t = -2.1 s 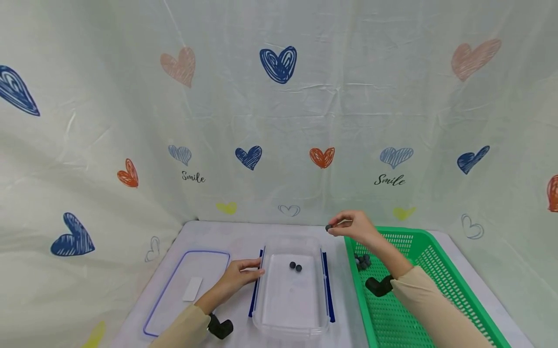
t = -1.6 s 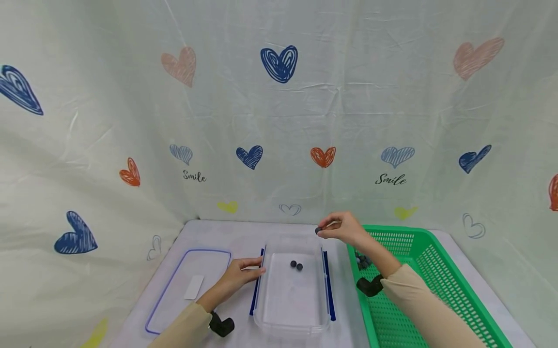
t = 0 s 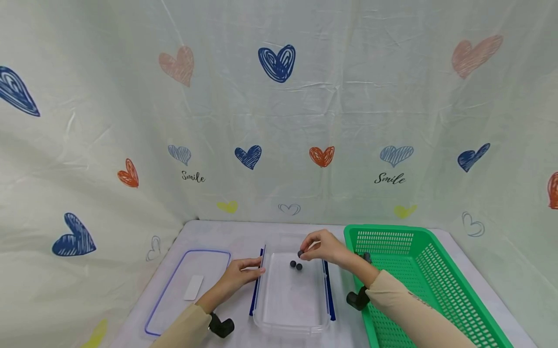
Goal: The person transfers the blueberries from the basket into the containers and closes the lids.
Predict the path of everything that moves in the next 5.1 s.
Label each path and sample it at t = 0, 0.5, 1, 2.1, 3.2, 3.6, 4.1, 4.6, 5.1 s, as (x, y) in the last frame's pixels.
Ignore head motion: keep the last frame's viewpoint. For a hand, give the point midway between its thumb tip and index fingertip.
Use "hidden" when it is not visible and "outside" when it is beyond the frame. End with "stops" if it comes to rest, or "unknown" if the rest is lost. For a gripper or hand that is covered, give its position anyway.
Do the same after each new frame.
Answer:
dark blueberry: (300, 253) (299, 261) (315, 277) stops
right hand: (298, 257) (298, 264) (299, 263) (328, 243) (361, 249) (366, 251) (370, 256) (373, 259) (371, 261)

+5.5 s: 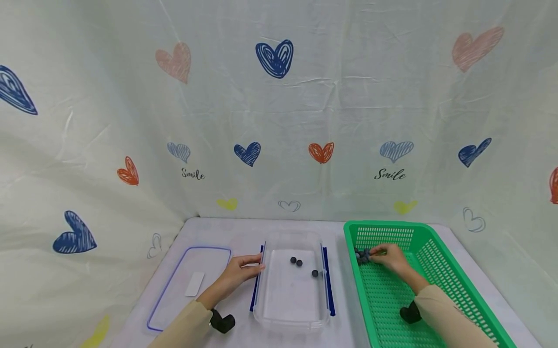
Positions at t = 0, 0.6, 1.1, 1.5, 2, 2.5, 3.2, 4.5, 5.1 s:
dark blueberry: (369, 256) (369, 256) (370, 255) (370, 255) (371, 250) (373, 247) (373, 239) (360, 238) (347, 237)
right hand: (370, 260) (370, 260) (372, 258) (373, 256) (373, 253) (373, 249) (373, 242) (359, 240) (349, 239)

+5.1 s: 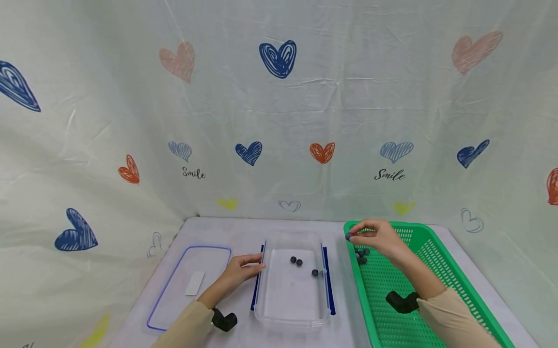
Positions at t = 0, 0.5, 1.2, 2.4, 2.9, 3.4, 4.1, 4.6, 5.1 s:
dark blueberry: (348, 237) (338, 236) (321, 232) (310, 237) (304, 242) (303, 247) (304, 253) (275, 262) (275, 262)
right hand: (350, 239) (340, 240) (323, 239) (310, 243) (304, 250) (302, 254) (302, 259) (303, 257) (311, 249)

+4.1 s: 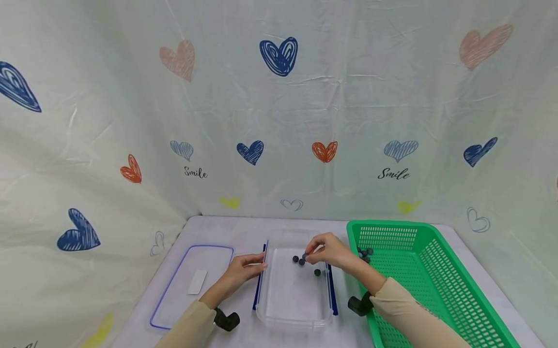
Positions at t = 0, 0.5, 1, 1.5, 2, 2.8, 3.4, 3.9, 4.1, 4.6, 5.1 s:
dark blueberry: (305, 257) (274, 267) stops
right hand: (304, 259) (305, 258) (313, 250) (325, 240) (340, 237) (359, 241) (368, 247) (370, 252) (370, 254) (371, 258) (370, 260)

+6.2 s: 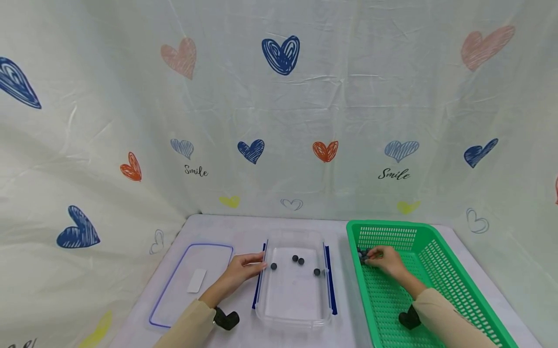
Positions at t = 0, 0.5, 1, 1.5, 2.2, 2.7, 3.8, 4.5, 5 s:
dark blueberry: (366, 259) (367, 258) (370, 256) (372, 252) (367, 247) (362, 241) (342, 232) (329, 229) (320, 229)
right hand: (367, 263) (370, 262) (373, 261) (375, 256) (368, 250) (361, 244) (342, 234) (328, 232) (319, 232)

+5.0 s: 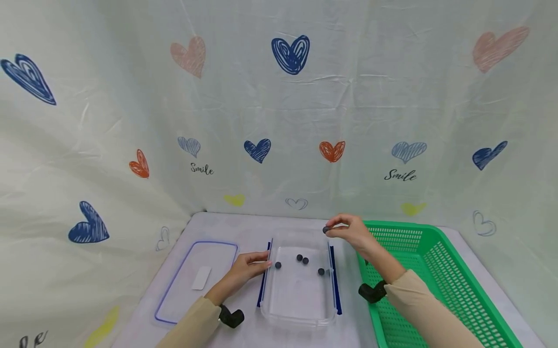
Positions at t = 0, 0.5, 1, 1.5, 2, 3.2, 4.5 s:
dark blueberry: (326, 229) (319, 231) (313, 241) (311, 248) (310, 252) (294, 275) (294, 275)
right hand: (325, 232) (317, 234) (311, 244) (309, 251) (308, 255) (314, 250) (341, 233)

